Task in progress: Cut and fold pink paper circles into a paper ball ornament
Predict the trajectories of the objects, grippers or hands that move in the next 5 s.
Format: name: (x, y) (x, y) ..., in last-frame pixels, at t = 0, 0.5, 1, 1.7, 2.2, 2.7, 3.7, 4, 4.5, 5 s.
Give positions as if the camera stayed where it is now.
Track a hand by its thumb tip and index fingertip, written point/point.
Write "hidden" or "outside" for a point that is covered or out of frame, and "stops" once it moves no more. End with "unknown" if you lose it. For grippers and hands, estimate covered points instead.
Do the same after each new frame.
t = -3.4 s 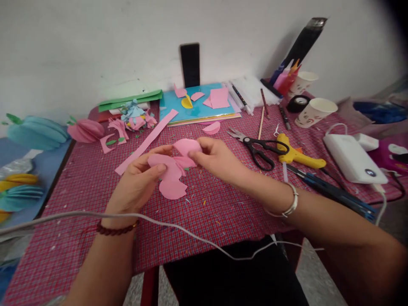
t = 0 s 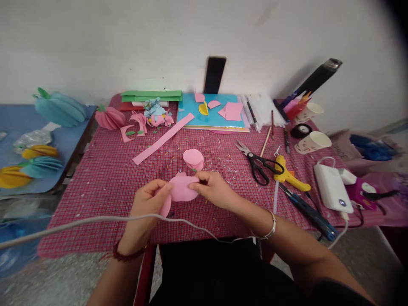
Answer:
stack of pink paper circles: (166, 205) (164, 201) (163, 198) (136, 205) (187, 201) (200, 227) (135, 198) (160, 187) (191, 144) (161, 167)
pink paper circle: (183, 187) (147, 179) hidden hidden hidden hidden hidden hidden hidden hidden
pink paper circle: hidden (182, 185) (184, 173) (153, 190) (153, 190) (153, 190) (156, 176) (186, 172) (208, 144) (204, 135)
pink paper circle: hidden hidden (183, 185) (182, 175) (200, 178) (213, 211) (205, 198) (223, 192) (226, 136) (219, 133)
left hand: (174, 187)/(173, 194) (139, 185)/(137, 193) (168, 185)/(164, 174) (134, 184)/(124, 171) (190, 176)/(193, 175) (201, 212)/(199, 206) (148, 180)/(150, 184) (177, 172)/(172, 179) (206, 137)/(202, 141) (173, 152)/(174, 153)
right hand: (189, 186)/(201, 191) (190, 192)/(188, 182) (193, 173)/(192, 176) (190, 178)/(190, 184) (210, 181)/(216, 185) (217, 202)/(218, 201) (210, 194)/(211, 195) (228, 181)/(227, 182) (232, 134)/(229, 133) (198, 166)/(197, 155)

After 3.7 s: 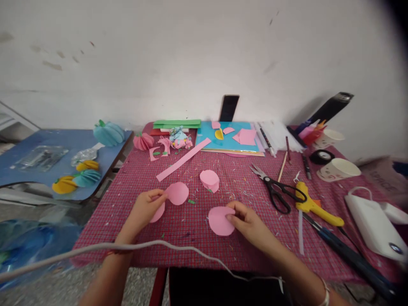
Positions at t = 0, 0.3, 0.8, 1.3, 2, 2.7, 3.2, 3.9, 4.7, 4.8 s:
pink paper circle: (209, 177) (209, 177) (209, 177) (209, 177) (215, 165) (218, 166) stops
stack of pink paper circles: (157, 212) (180, 203) (208, 166) (181, 185) (189, 191) (228, 204) (213, 201) (219, 198) (236, 209) (237, 210)
pink paper circle: (177, 193) (204, 192) (224, 166) (220, 158) stops
pink paper circle: (221, 220) (240, 216) (241, 160) (235, 157) (235, 157) (235, 157) (234, 154) (238, 159) stops
left hand: (170, 195)/(170, 199) (197, 190)/(191, 197) (223, 160)/(219, 163) (193, 172)/(193, 173) (192, 187)/(194, 177) (224, 194)/(223, 195) (208, 190)/(208, 192) (214, 189)/(215, 191) (229, 208)/(227, 205) (228, 207)/(228, 205)
right hand: (227, 216)/(228, 217) (245, 204)/(245, 206) (248, 158)/(245, 157) (215, 187)/(214, 176) (226, 167)/(223, 168) (305, 273)/(300, 271) (232, 160)/(229, 158) (234, 202)/(229, 200) (240, 218)/(247, 215) (243, 221)/(245, 216)

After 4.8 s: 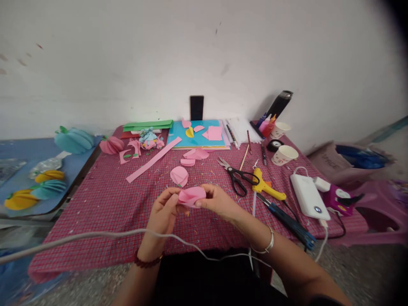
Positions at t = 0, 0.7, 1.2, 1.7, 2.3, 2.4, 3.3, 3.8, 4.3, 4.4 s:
stack of pink paper circles: (192, 196) (185, 207) (164, 208) (205, 162) (204, 162) (205, 162) (205, 162) hidden hidden hidden
pink paper circle: hidden (186, 194) (201, 155) (209, 154) (217, 153) stops
pink paper circle: (179, 176) (179, 176) (179, 176) (179, 176) (181, 174) (181, 171) (193, 179) (203, 158) stops
left hand: (179, 194)/(182, 193) (180, 208)/(181, 207) (161, 207)/(163, 205) (172, 182)/(177, 179) (179, 165)/(182, 169) (180, 165)/(181, 172) (179, 176)/(181, 180) (185, 183)/(188, 167) (183, 178)/(178, 177) (180, 176)/(177, 177)
right hand: (194, 204)/(199, 200) (193, 190)/(198, 198) (200, 165)/(198, 164) (205, 163)/(203, 163) (204, 169)/(200, 169) (197, 172)/(195, 172) (197, 181)/(199, 186) (201, 168)/(198, 169) (200, 182)/(196, 183) (200, 183)/(195, 184)

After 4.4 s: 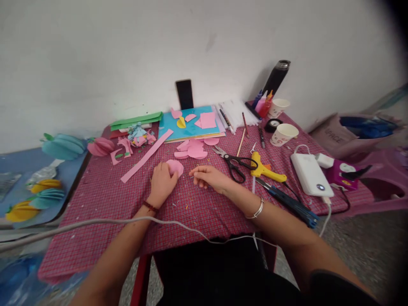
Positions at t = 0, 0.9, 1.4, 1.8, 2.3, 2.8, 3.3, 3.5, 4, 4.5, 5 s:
pink paper circle: (175, 167) (175, 168) (173, 164) (179, 173) (198, 152) (197, 151) (198, 157) hidden hidden hidden hidden
pink paper circle: hidden hidden hidden hidden (180, 165) (180, 166) (185, 179) (191, 158) (197, 157) stops
left hand: (174, 171)/(171, 172) (168, 172)/(173, 167) (171, 160)/(175, 161) (172, 173)/(179, 165) (173, 165)/(177, 162) (178, 171)/(180, 159) (177, 184)/(181, 187) (164, 170)/(165, 164) (172, 172)/(181, 164) (171, 170)/(178, 160) (168, 167)/(172, 170)
right hand: (195, 175)/(190, 177) (197, 149)/(197, 157) (194, 168)/(190, 168) (184, 176)/(193, 180) (204, 149)/(212, 155) (200, 141)/(205, 149) (191, 176)/(193, 176) (194, 160)/(200, 166) (203, 160)/(201, 155) (210, 158)/(206, 155) (189, 154)/(188, 159)

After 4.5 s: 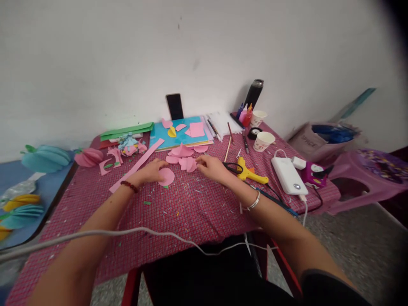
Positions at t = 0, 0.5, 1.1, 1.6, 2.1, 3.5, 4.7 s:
pink paper circle: (166, 177) (162, 168) (172, 179) (177, 175) (177, 175) (172, 176) (178, 177)
folded pink paper circle: (167, 123) (167, 123) (167, 123) (167, 123) (163, 127) (153, 189) (181, 187)
left hand: (162, 178)/(169, 169) (158, 175)/(162, 178) (171, 185)/(170, 189) (161, 124)/(157, 125) (163, 126)/(159, 129) (144, 183)/(151, 185) (180, 181)/(181, 191)
right hand: (199, 165)/(195, 162) (179, 161)/(178, 167) (196, 133)/(193, 126) (197, 128)/(194, 118) (198, 139)/(194, 136) (175, 178)/(177, 179) (179, 181)/(185, 182)

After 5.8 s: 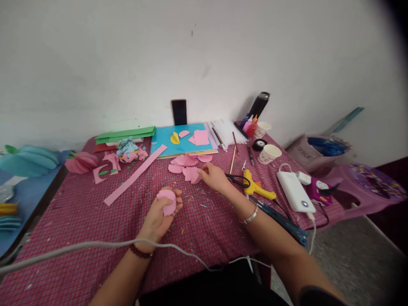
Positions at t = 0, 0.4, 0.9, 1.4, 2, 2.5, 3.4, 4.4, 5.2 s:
pink paper circle: (175, 168) (175, 168) (175, 168) (175, 168) (175, 168) (175, 168) (175, 168) (173, 169) (169, 193)
pink paper circle: (193, 174) (184, 188) (172, 206) (165, 199) hidden hidden hidden hidden hidden
left hand: (175, 200)/(173, 190) (173, 191)/(175, 185) (175, 192)/(178, 190) (154, 185)/(167, 184) (167, 190)/(166, 185) (147, 183)/(153, 181) (158, 185)/(162, 183) (151, 181)/(168, 183) (148, 182)/(167, 182)
right hand: (198, 171)/(200, 173) (183, 187)/(186, 191) (196, 173)/(193, 169) (182, 176)/(185, 181) (169, 200)/(166, 195) (191, 188)/(188, 186) (198, 168)/(197, 169) (172, 170)/(173, 169) (172, 187)/(163, 190)

